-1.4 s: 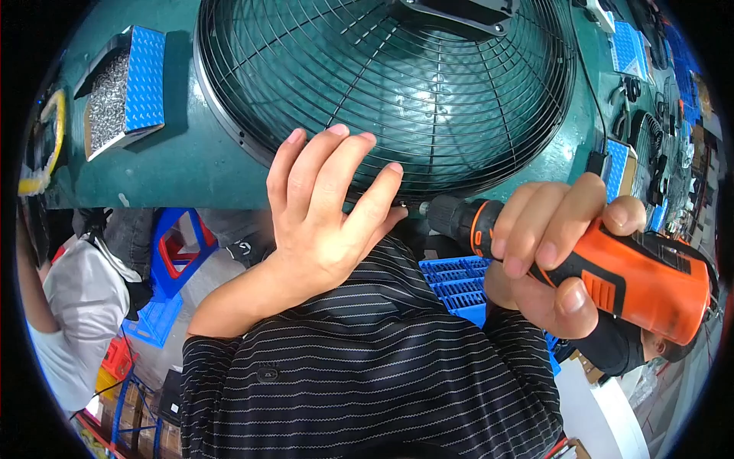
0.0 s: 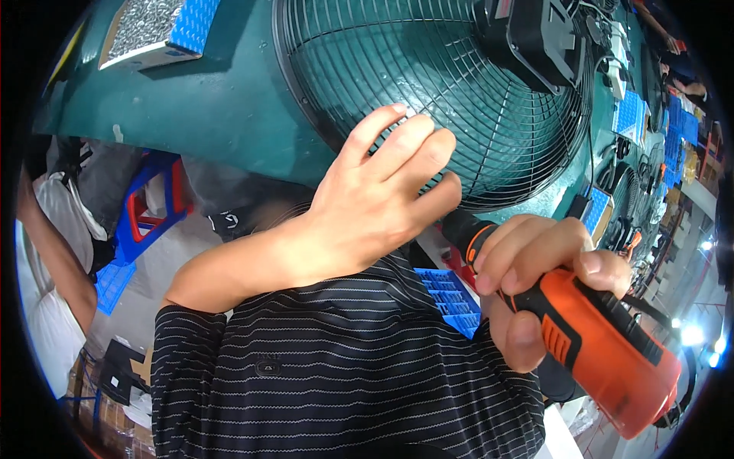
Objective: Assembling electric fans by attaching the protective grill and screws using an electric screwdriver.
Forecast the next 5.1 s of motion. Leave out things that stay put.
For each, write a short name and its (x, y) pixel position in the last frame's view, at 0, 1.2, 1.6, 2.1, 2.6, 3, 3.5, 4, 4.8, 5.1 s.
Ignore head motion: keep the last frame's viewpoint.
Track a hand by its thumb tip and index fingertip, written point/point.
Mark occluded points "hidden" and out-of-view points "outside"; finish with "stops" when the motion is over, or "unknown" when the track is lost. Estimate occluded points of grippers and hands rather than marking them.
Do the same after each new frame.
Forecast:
orange and black electric screwdriver: (562, 312) (559, 272) (570, 289) (571, 285) (578, 329) (563, 344) (565, 347) (562, 322) (571, 287) (573, 294)
round black wire fan grill with motor housing: (442, 75) (464, 64) (466, 79) (466, 79) (466, 79) (466, 79) (466, 79) (460, 77) (445, 83) (445, 85)
small silver screw: hidden hidden hidden hidden hidden (386, 273) (396, 274) (422, 226) hidden hidden
left hand: (424, 198)/(442, 182) (329, 139)/(407, 75) (364, 122)/(403, 49) (164, 14)/(161, 8) (300, 170)/(277, 155) (383, 287)/(385, 270) (390, 287)/(396, 271) (400, 227)/(408, 205) (388, 224)/(413, 192) (389, 219)/(414, 187)
right hand: (511, 337)/(598, 265) (570, 271)/(585, 240) (572, 266)/(596, 266) (568, 257)/(599, 256) (602, 359)/(634, 310) (597, 385)/(647, 316) (586, 383)/(639, 324) (554, 340)/(614, 296) (554, 313)/(618, 250) (547, 323)/(621, 256)

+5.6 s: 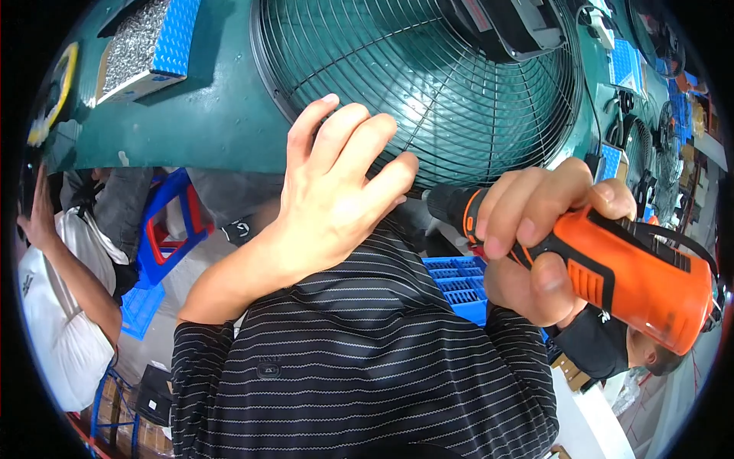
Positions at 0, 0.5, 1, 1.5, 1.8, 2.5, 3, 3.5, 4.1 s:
orange and black electric screwdriver: (576, 249) (573, 244) (585, 256) (586, 277) (589, 279) (594, 306) (577, 324) (560, 318) (568, 278)
small silver screw: hidden hidden hidden hidden hidden hidden (420, 247) (422, 229) (424, 209)
left hand: (391, 199)/(403, 165) (391, 184)/(402, 167) (368, 198)/(389, 146) (338, 199)/(352, 147) (137, 49)/(135, 31) (142, 53)/(147, 45) (397, 228)/(394, 246) (408, 225)/(409, 240) (406, 209)/(404, 188)
right hand: (543, 285)/(624, 186) (568, 288)/(634, 186) (601, 277)/(642, 209) (586, 294)/(629, 237) (583, 286)/(613, 240) (605, 322)/(636, 286) (593, 370)/(643, 308) (576, 359)/(637, 303) (567, 318)/(624, 257)

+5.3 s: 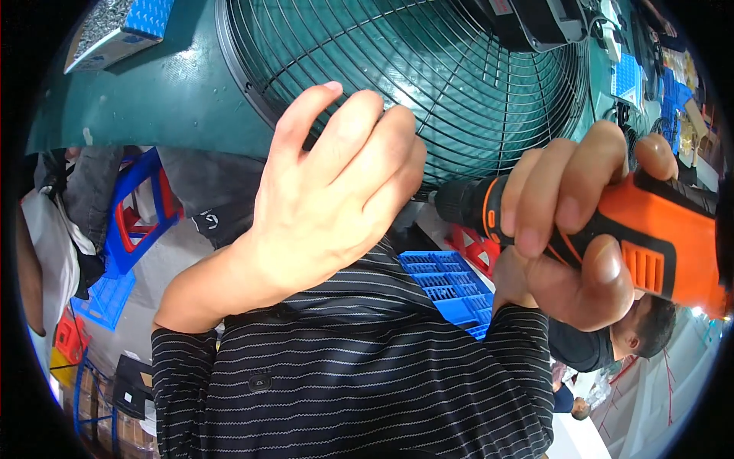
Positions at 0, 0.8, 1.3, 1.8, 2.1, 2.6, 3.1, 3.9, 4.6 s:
orange and black electric screwdriver: (596, 224) (582, 277) (538, 348) (625, 270) (566, 208) (589, 223) (592, 251) (600, 335) (578, 322)
round black wire fan grill with motor housing: (413, 57) (416, 60) (426, 58) (431, 36) (427, 25) stops
small silver screw: hidden hidden hidden (411, 184) (409, 184) (502, 180) (502, 180) hidden hidden
small silver screw: hidden hidden hidden hidden hidden hidden hidden (333, 231) (360, 244)
left hand: (393, 201)/(416, 140) (385, 200)/(418, 147) (393, 181)/(424, 148) (304, 150)/(368, 54) (259, 113)/(326, 9) (324, 158)/(323, 42) (124, 15)/(124, 6) (319, 241)/(329, 228) (347, 253)/(355, 246)
right hand: (607, 277)/(650, 105) (545, 319)/(649, 212) (463, 344)/(567, 343) (606, 303)/(671, 199) (554, 199)/(561, 178) (606, 211)/(612, 193) (592, 239)/(618, 223) (636, 383)/(678, 321) (607, 362)/(653, 292)

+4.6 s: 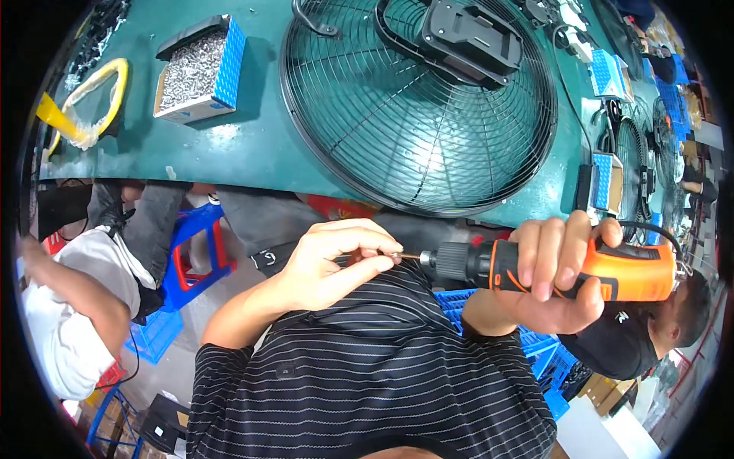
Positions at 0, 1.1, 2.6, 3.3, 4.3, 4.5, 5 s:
orange and black electric screwdriver: (556, 269) (499, 175) (603, 232) (565, 126) (604, 243) (612, 267) (589, 285)
round black wire fan grill with motor housing: (424, 94) (418, 104) (420, 91) (434, 85) (413, 74) stops
left hand: (388, 262)/(393, 256) (368, 203)/(397, 145) (330, 100)/(293, 43) (352, 196)/(292, 144) (176, 77)/(169, 74) (272, 141)/(277, 122) (401, 196)/(411, 198)
right hand: (597, 298)/(615, 226) (519, 210)/(502, 97) (627, 246)/(632, 194) (569, 101)/(558, 94) (595, 223)/(622, 204) (621, 282)/(644, 230) (624, 312)/(650, 265)

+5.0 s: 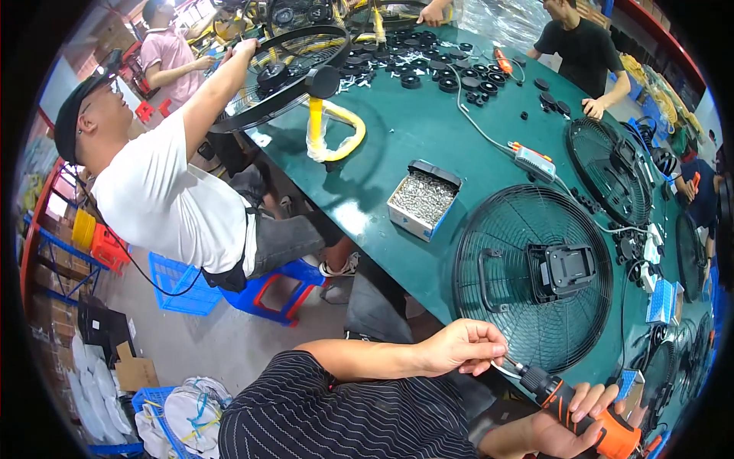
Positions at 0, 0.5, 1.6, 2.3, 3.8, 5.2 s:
orange and black electric screwdriver: (583, 414) (586, 427) (573, 409) (564, 393) (537, 395) (578, 411)
round black wire fan grill with motor housing: (536, 279) (536, 279) (536, 279) (529, 297) (521, 293) (527, 277)
left hand: (499, 348)/(502, 352) (498, 362)/(498, 368) (485, 364)/(490, 369) (481, 366)/(497, 342) (451, 304)/(495, 277) (419, 201)/(417, 197)
right hand: (600, 430)/(623, 405) (595, 435)/(614, 412) (598, 420)/(615, 395) (553, 411)/(586, 385) (500, 413)/(512, 398) (574, 420)/(596, 398)

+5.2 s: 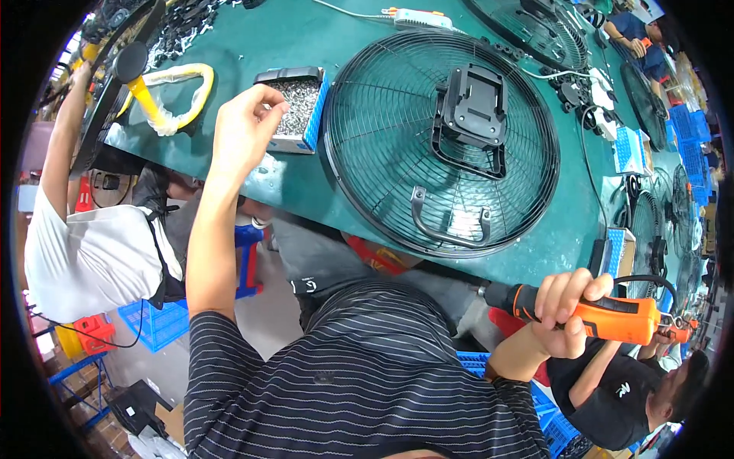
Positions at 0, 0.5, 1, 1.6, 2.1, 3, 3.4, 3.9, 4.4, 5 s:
orange and black electric screwdriver: (576, 311) (552, 301) (550, 307) (521, 316) (508, 282) (483, 288) (571, 302) (604, 321) (591, 295) (586, 308)
round black wire fan grill with motor housing: (445, 140) (445, 140) (445, 140) (445, 140) (429, 156) (432, 158) (454, 153) (487, 154) stops
small silver screw: hidden (415, 277) (420, 267) (425, 257) (427, 248) (405, 229) hidden hidden hidden hidden
left hand: (282, 111)/(278, 108) (409, 281)/(416, 263) (412, 284)/(423, 267) (409, 258)/(407, 223) (417, 253)/(418, 210) (370, 241)/(390, 180) (423, 262)/(441, 225) (279, 104)/(272, 89) (260, 107)/(259, 100) (431, 266)/(437, 256)
right hand: (573, 325)/(595, 290) (600, 335)/(615, 278) (588, 338)/(606, 283) (496, 355)/(550, 327) (476, 313)/(529, 270) (444, 323)/(469, 283) (593, 350)/(624, 305) (609, 360)/(637, 321) (554, 301)/(574, 268) (622, 340)/(641, 288)

